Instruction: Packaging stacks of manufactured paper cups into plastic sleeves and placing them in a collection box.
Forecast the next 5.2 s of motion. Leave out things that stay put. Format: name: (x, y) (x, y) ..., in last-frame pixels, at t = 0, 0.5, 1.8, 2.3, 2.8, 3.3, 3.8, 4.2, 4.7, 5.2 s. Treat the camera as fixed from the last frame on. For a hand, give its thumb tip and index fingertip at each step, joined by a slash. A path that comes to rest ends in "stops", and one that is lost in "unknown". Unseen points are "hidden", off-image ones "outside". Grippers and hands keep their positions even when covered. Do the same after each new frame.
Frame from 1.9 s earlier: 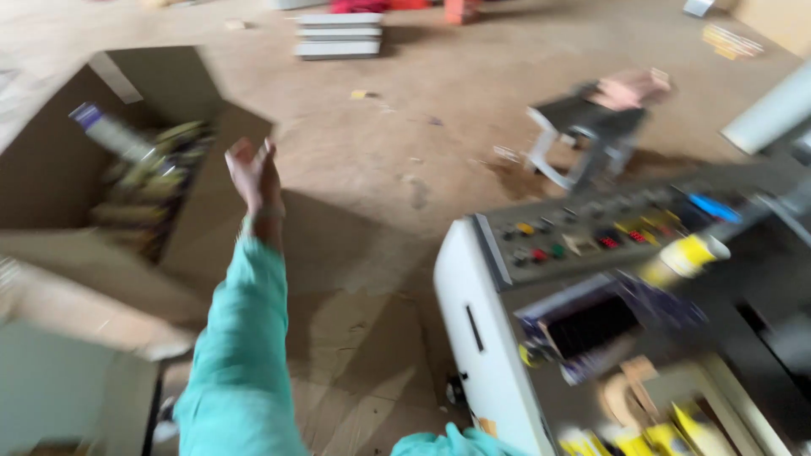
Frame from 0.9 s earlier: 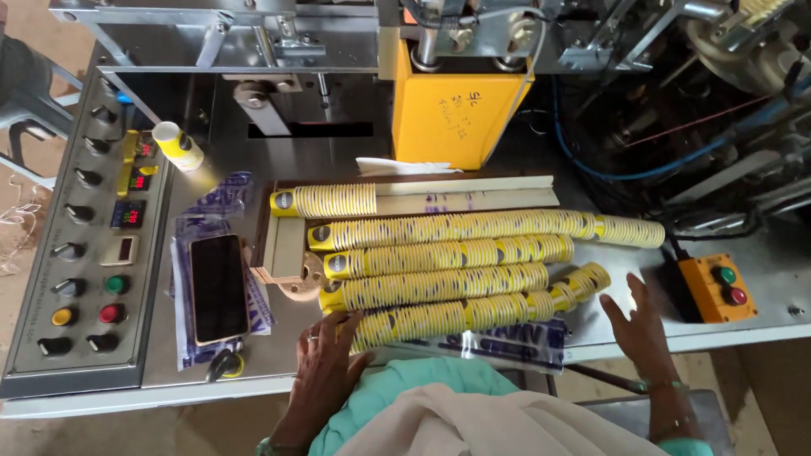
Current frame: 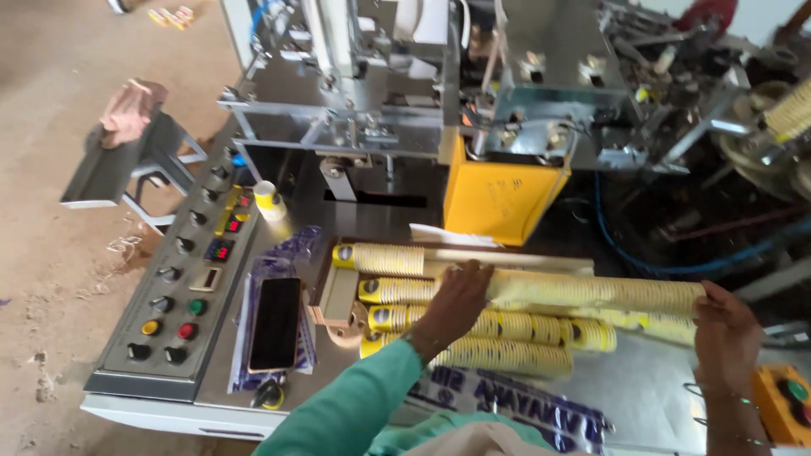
long yellow paper cup stack: (589, 294) (525, 258) (576, 268) stops
clear plastic sleeve with purple print: (501, 399) (501, 399) (470, 386) (488, 391) (507, 396) (506, 348) (536, 337) (545, 340) (570, 396) (560, 398)
left hand: (489, 305)/(487, 266) (458, 281)/(466, 270) (427, 406)/(437, 400) unknown
right hand: (699, 300)/(701, 283) (586, 268)/(592, 250) (540, 425)/(554, 409) unknown

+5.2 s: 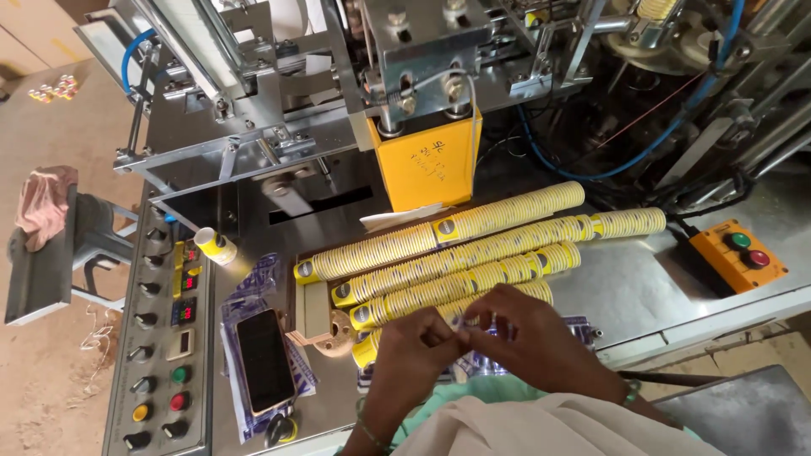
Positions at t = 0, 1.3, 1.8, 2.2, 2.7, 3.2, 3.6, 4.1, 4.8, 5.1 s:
yellow paper cup stack: (365, 252) (371, 250) (374, 250) (426, 290) (438, 297) (462, 309) (423, 322) (407, 289) (531, 357) (618, 225)
clear plastic sleeve with purple print: (479, 355) (430, 299) (417, 299) (380, 288) (361, 223) (373, 231) (409, 292) (409, 288) (530, 342) (619, 230)
left hand: (470, 338)/(441, 350) (327, 270)/(321, 276) (328, 283)/(325, 288) (374, 261)/(381, 253) (344, 171)/(343, 156) (442, 284)/(451, 266) (474, 399)/(465, 406) (589, 428)/(597, 387) (487, 317)/(487, 278) (441, 280)/(450, 270)
right hand: (470, 329)/(475, 316) (431, 235)/(435, 232) (422, 238)/(433, 237) (405, 278)/(407, 231) (407, 272)/(392, 216) (471, 247)/(458, 230) (532, 375)/(519, 364) (484, 328)/(479, 303) (591, 247)/(602, 271) (492, 299)/(486, 299)

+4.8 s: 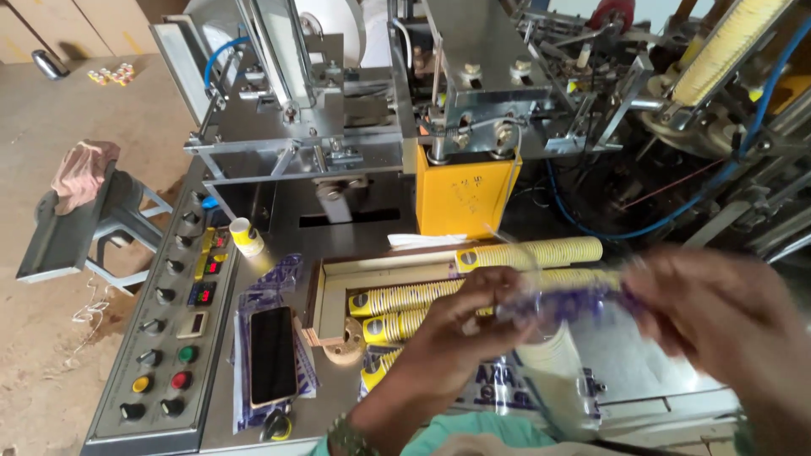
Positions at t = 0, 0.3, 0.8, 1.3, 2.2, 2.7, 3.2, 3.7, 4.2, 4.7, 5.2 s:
yellow paper cup stack: (555, 374) (646, 270) (481, 348) (462, 360) (329, 313) outside hidden hidden hidden hidden hidden
long yellow paper cup stack: (530, 253) (530, 253) (530, 253) (530, 253) (530, 253) (487, 258) (446, 263) (406, 267) (403, 269) stops
clear plastic sleeve with purple print: (555, 361) (646, 275) (481, 343) (462, 351) (329, 313) outside hidden hidden hidden hidden hidden
small stack of a few yellow cups: hidden hidden hidden hidden hidden hidden hidden hidden hidden (478, 257) (499, 257)
left hand: (523, 328)/(525, 294) (477, 294)/(485, 286) (484, 320)/(477, 296) (462, 304)/(476, 293) (368, 378)/(349, 358) outside outside (379, 274)/(382, 264) (466, 254)/(467, 243) (468, 255)/(464, 243) (465, 379)/(471, 371)
right hand: (618, 286)/(626, 310) (516, 323)/(510, 323) (506, 304)/(494, 315) (493, 285)/(481, 266) (550, 229)/(557, 216) unknown

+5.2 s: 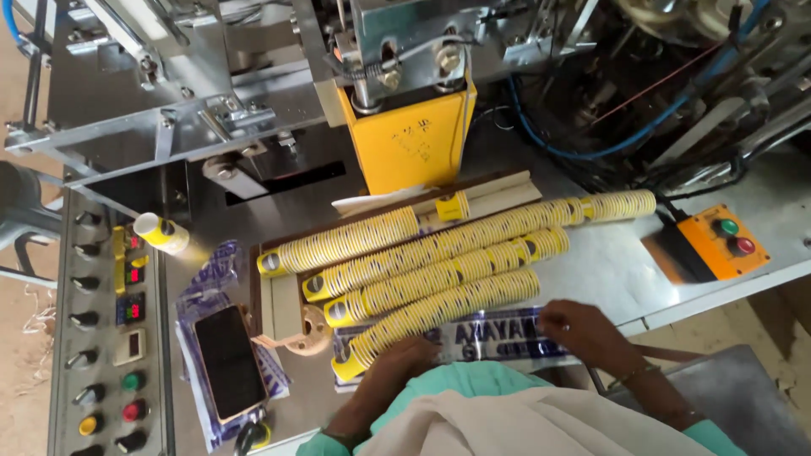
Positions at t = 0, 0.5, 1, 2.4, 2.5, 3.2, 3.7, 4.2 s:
clear plastic sleeve with purple print: (469, 337) (461, 340) (466, 329) (485, 311) (493, 331) (448, 333) (427, 313) (399, 302)
left hand: (428, 362)/(434, 350) (445, 362)/(440, 356) (374, 349)/(377, 347) (417, 360)/(414, 354) (433, 350)/(420, 352) (420, 310)/(421, 302) (332, 270)/(333, 267) (369, 312)/(349, 281)
right hand: (539, 322)/(543, 314) (516, 357)/(526, 335) (566, 309)/(566, 302) (462, 296)/(444, 280) (458, 303)/(450, 287) (441, 321)/(452, 326) (399, 273)/(416, 273) (377, 303)/(377, 280)

